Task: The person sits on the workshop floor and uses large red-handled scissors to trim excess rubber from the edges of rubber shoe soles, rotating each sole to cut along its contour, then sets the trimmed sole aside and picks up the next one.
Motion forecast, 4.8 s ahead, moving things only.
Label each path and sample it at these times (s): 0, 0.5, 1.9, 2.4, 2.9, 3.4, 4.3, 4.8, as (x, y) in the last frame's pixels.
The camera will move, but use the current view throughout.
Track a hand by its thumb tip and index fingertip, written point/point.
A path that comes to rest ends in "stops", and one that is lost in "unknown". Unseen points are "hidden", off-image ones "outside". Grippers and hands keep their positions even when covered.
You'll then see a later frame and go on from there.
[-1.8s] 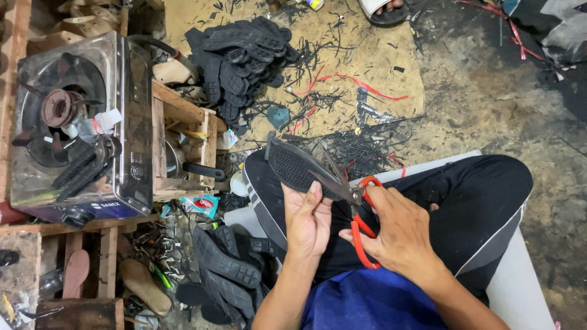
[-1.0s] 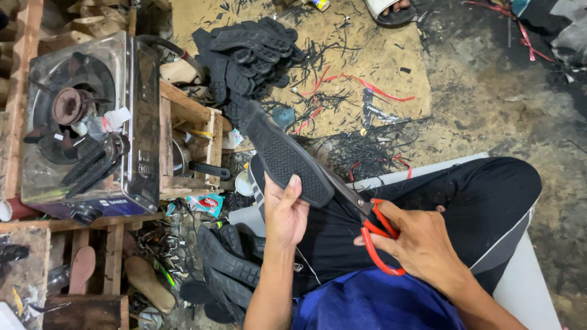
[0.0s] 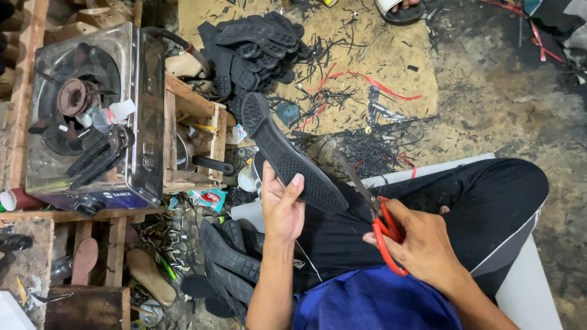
large red-handled scissors: (376, 209) (361, 212) (360, 223) (354, 205) (353, 199) (371, 221) (356, 200) (374, 211)
black rubber shoe sole: (290, 158) (292, 163) (309, 183) (323, 204) (328, 205) (328, 204) (326, 201) (303, 189)
left hand: (301, 176)/(284, 149) (309, 186)/(286, 154) (308, 185)/(292, 156) (321, 199)/(306, 161) (326, 198)/(314, 163) (300, 179)/(300, 158) (316, 193)/(307, 170) (297, 186)/(296, 163)
right hand: (366, 237)/(381, 209) (351, 244)/(373, 211) (351, 250)/(369, 228) (354, 231)/(372, 213) (357, 227)/(372, 209) (357, 246)/(371, 238) (344, 240)/(375, 201) (371, 248)/(397, 214)

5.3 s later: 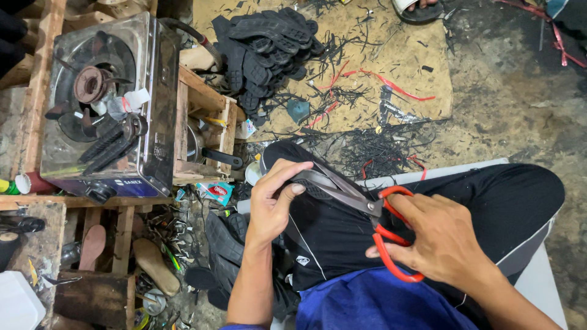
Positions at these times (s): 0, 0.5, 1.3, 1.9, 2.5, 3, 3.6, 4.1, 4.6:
large red-handled scissors: (375, 209) (385, 204) (403, 194) (356, 199) (358, 201) (370, 205) (373, 210) (393, 195) (395, 202)
black rubber shoe sole: (314, 190) (309, 188) (264, 73) (286, 166) (262, 151) (261, 144) (285, 160) (318, 197) (310, 233)
left hand: (307, 186)/(309, 165) (301, 187)/(303, 171) (261, 163)/(245, 143) (302, 182)/(289, 158) (299, 178)/(283, 150) (295, 182)/(283, 156) (297, 179)/(292, 156) (317, 203)/(324, 194) (317, 221)/(324, 215)
right hand: (371, 257)/(388, 202) (386, 239)/(407, 205) (389, 221)/(397, 200) (344, 238)/(372, 190) (349, 241)/(372, 201) (364, 243)/(379, 195) (369, 234)/(384, 222) (394, 225)/(410, 192) (396, 229)/(417, 199)

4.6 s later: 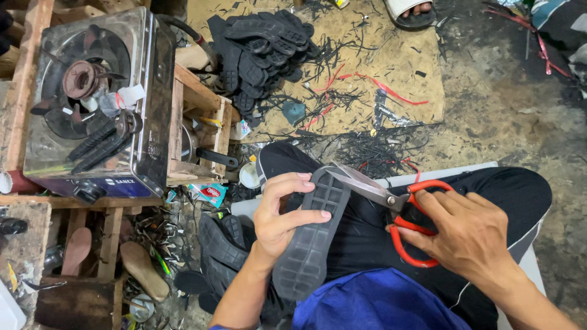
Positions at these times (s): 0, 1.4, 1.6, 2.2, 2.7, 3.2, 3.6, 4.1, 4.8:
large red-handled scissors: (395, 203) (417, 187) (404, 168) (441, 198) (467, 215) (409, 242) (401, 277) (391, 315) outside
black rubber shoe sole: (312, 233) (293, 245) (332, 236) (331, 197) (355, 191) (331, 276) (322, 322) outside outside
left hand: (318, 221)/(326, 215) (309, 238)/(311, 232) (338, 235)/(344, 230) (341, 204)/(327, 159) (329, 188)/(315, 157) (331, 252)/(340, 219) (326, 306)/(338, 269) outside/(322, 304) outside
right hand: (396, 230)/(417, 199) (414, 218)/(437, 189) (373, 216)/(378, 176) (402, 214)/(412, 202) (423, 234)/(439, 222) (402, 268)/(429, 237) (398, 305)/(424, 269) outside/(411, 307) outside

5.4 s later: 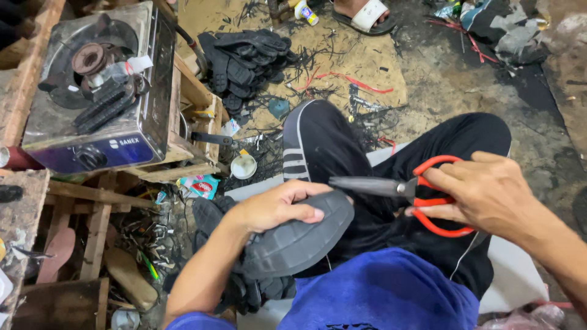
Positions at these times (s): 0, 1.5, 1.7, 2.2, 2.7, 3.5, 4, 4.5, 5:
large red-handled scissors: (408, 190) (394, 109) (394, 121) (417, 95) (439, 82) (478, 85) (453, 84) (454, 88) (438, 98)
black rubber shoe sole: (298, 237) (336, 160) (344, 165) (325, 159) (218, 247) stops
black rubber shoe sole: hidden hidden hidden hidden hidden hidden hidden (288, 65) (326, 60)
left hand: (323, 221)/(348, 204) (333, 70)/(330, 61) (357, 91)/(348, 77) (312, 86)/(314, 83) (226, 186)/(206, 178) (282, 48)/(273, 35) (286, 13)/outside (295, 49)/(300, 37) (319, 71)/(328, 29)
right hand: (420, 212)/(431, 176) (378, 136)/(379, 124) (376, 144)/(379, 136) (404, 114)/(401, 111) (424, 103)/(427, 104) (449, 90)/(456, 94) (433, 88)/(441, 88) (435, 91)/(445, 92) (422, 103)/(427, 105)

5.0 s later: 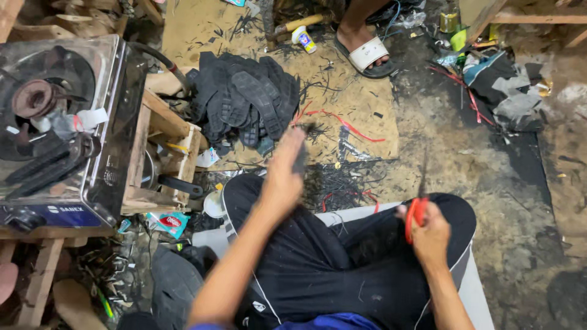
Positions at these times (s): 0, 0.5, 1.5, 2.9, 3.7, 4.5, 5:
large red-handled scissors: (420, 202) (381, 228) (375, 244) (368, 246) (368, 247) (372, 248) (375, 252)
black rubber shoe sole: (299, 158) (351, 245) (318, 222) (322, 224) (321, 234) (308, 256) (300, 259)
left hand: (291, 165)/(304, 127) (309, 221)/(311, 205) (307, 207)/(313, 198) (317, 213)/(320, 201) (321, 222)/(325, 211) (317, 246)/(326, 222) (310, 251)/(322, 228)
right hand: (402, 205)/(407, 204) (362, 247)/(367, 239) (363, 259)/(384, 259) (355, 273)/(374, 244) (354, 273)/(373, 242) (366, 281)/(388, 246) (374, 286)/(391, 253)

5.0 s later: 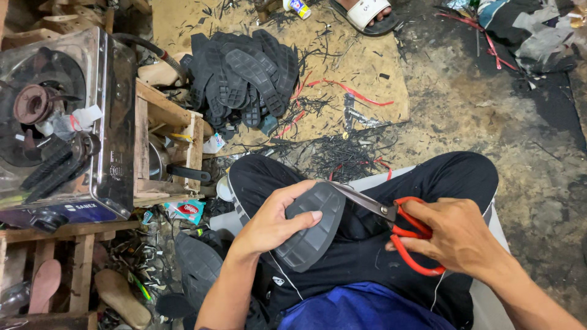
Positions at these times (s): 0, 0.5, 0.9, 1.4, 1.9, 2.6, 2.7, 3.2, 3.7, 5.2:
large red-handled scissors: (389, 213) (396, 200) (386, 199) (356, 199) (356, 203) (364, 206) (363, 205) (369, 214) (361, 213) (366, 211)
black rubber shoe sole: (311, 225) (309, 221) (273, 148) (280, 183) (272, 167) (291, 167) (294, 168) (290, 168) (293, 170) (300, 175)
left hand: (320, 217)/(331, 193) (314, 201)/(317, 183) (303, 181)/(286, 152) (313, 187)/(287, 173) (305, 186)/(286, 166) (314, 190)/(300, 166) (317, 195)/(300, 168) (306, 182)/(296, 165) (315, 195)/(302, 170) (312, 190)/(289, 160)
right hand: (391, 246)/(407, 212) (393, 231)/(408, 204) (377, 225)/(384, 214) (345, 229)/(370, 195) (348, 237)/(370, 203) (356, 238)/(376, 206) (354, 236)/(375, 206) (358, 244)/(376, 211) (354, 244)/(370, 209) (363, 243)/(381, 209)

